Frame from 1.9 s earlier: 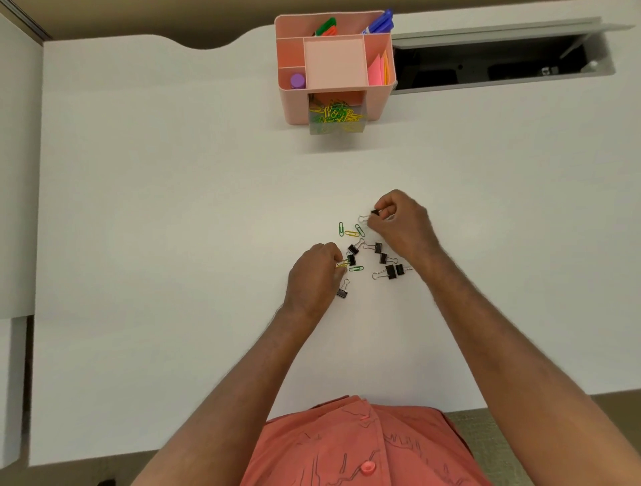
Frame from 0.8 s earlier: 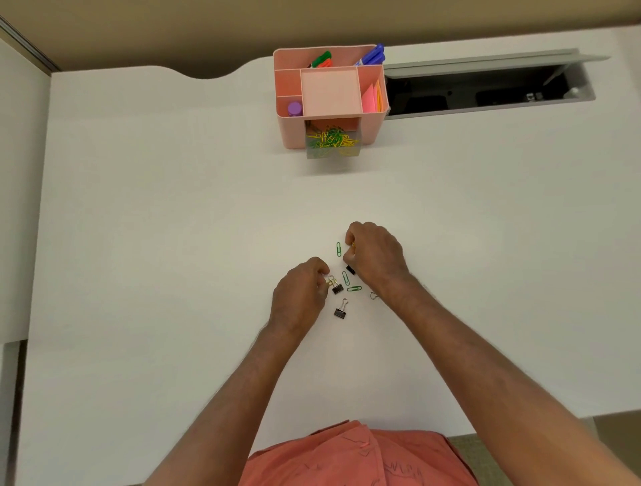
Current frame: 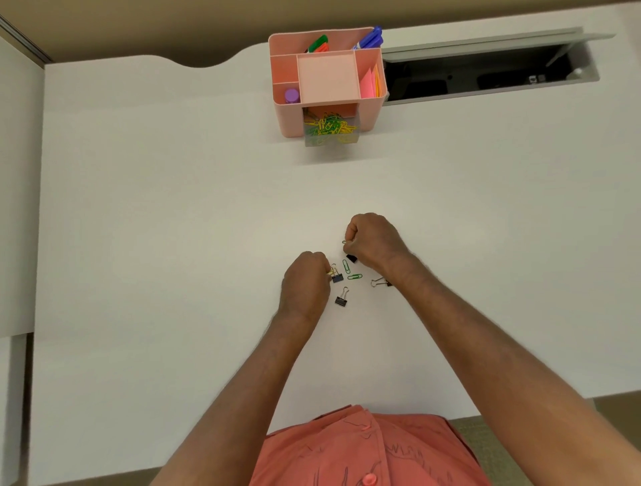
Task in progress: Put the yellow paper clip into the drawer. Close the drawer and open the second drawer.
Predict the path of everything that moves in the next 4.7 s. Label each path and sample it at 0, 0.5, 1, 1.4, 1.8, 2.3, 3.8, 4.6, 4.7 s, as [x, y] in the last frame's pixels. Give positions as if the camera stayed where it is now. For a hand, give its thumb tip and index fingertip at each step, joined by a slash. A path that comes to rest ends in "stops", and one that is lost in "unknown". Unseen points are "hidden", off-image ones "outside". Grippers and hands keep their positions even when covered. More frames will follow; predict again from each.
green paper clip: [347, 267] [347, 267] [347, 267] [350, 262] [355, 258] [361, 251] hidden hidden hidden
left hand: [317, 273]/[323, 271] [318, 272]/[327, 268] [323, 270]/[325, 272] [344, 265]/[336, 271] [337, 279]/[341, 278] [356, 255]/[368, 250] [289, 89]/[272, 92] [291, 86]/[269, 82] [291, 83]/[270, 81]
right hand: [354, 247]/[351, 243] [363, 240]/[356, 240] [357, 283]/[357, 275] [364, 283]/[366, 283] [365, 288]/[369, 287] [367, 262]/[354, 256] [343, 120]/[326, 114] [336, 152]/[330, 149] [336, 135]/[327, 133]

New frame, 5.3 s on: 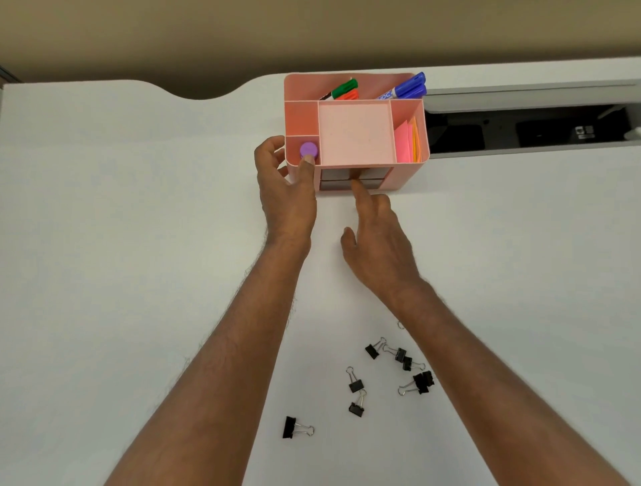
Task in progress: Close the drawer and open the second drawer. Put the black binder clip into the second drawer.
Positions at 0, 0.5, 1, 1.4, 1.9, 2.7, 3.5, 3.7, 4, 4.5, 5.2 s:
clear gray drawer: [351, 184] [350, 186] [353, 207] stops
black binder clip: [408, 364] [408, 364] [408, 364] [408, 364] [408, 364] [408, 364] [408, 364] [408, 364] [399, 374] [398, 386] [398, 386]
black binder clip: [420, 384] [420, 384] [420, 384] [420, 384] [418, 390] [416, 399] [436, 407] [430, 400] [420, 390] [389, 389] [389, 389]
black binder clip: [428, 378] [428, 378] [428, 378] [428, 378] [429, 388] [431, 407] [440, 397] [444, 395] [429, 384] [424, 384] [382, 196]
black binder clip: [356, 385] [356, 385] [356, 385] [356, 385] [356, 385] [360, 387] [360, 379] [360, 369] [364, 373] hidden hidden
black binder clip: [357, 408] [357, 408] [357, 408] [357, 408] [357, 408] [362, 395] hidden hidden hidden hidden hidden
black binder clip: [291, 428] [291, 428] [291, 428] [291, 428] hidden hidden hidden hidden hidden hidden [322, 333]
left hand: [311, 141]/[282, 137] [310, 139]/[281, 137] [310, 142]/[282, 137] [308, 194]/[285, 183] [320, 415]/[305, 381] [363, 419]/[367, 381] [357, 410]/[355, 370] [350, 408]/[352, 380] [350, 405]/[355, 383] [337, 382]/[353, 376] [329, 320]/[331, 302]
right hand: [350, 230]/[356, 177] [361, 226]/[358, 182] [369, 245]/[357, 210] [394, 294]/[392, 257] [422, 382]/[433, 342] [416, 412]/[423, 404] [442, 410]/[428, 397] [429, 403]/[432, 395] [418, 398]/[414, 382] [419, 385]/[413, 386] [377, 199]/[365, 194]

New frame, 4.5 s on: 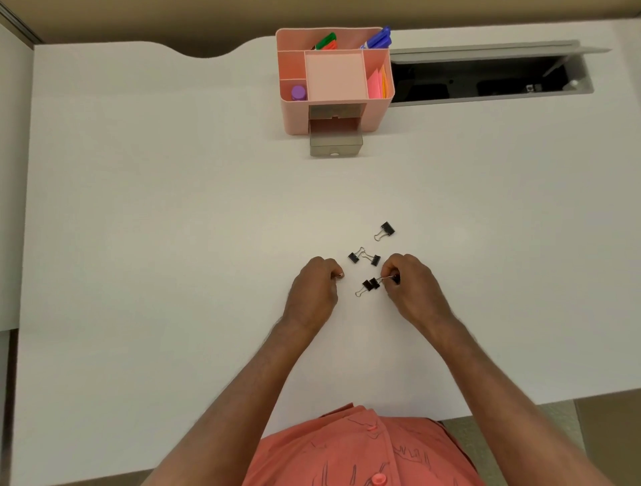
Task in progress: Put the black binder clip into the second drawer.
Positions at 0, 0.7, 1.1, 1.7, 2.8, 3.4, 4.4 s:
black binder clip: [387, 229] [387, 229] [387, 229] [387, 229] hidden [381, 268] [366, 197]
black binder clip: [355, 258] [355, 258] [355, 258] [355, 258] hidden hidden [329, 198]
black binder clip: [375, 261] [375, 261] [375, 261] [375, 261] [377, 260] [373, 274] [349, 204]
black binder clip: [395, 278] [357, 122] [336, 133] [339, 139] stops
black binder clip: hidden [313, 233] [306, 140] hidden [316, 129] stops
left hand: [326, 278]/[339, 275] [318, 222]/[319, 207] [301, 149]/[317, 135] [324, 134]/[332, 127] [369, 290]/[367, 257] [355, 281]/[363, 273] [342, 204]/[344, 196]
right hand: [391, 279]/[385, 278] [353, 125]/[343, 121] [340, 136]/[333, 136] [363, 143]/[353, 134] [381, 275]/[373, 237] [375, 280]/[371, 271] [355, 201]/[352, 194]

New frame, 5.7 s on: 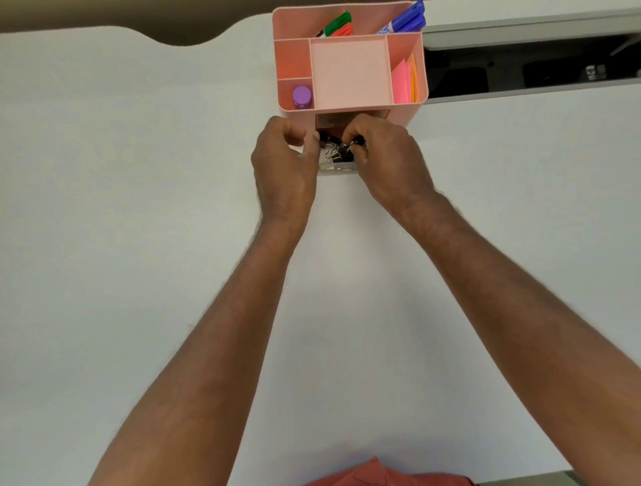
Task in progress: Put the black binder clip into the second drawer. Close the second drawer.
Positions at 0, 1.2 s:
clear gray drawer: [342, 158] [347, 139]
left hand: [309, 134]/[304, 135] [303, 94]/[279, 92]
right hand: [359, 144]/[348, 135] [395, 123]/[358, 144]

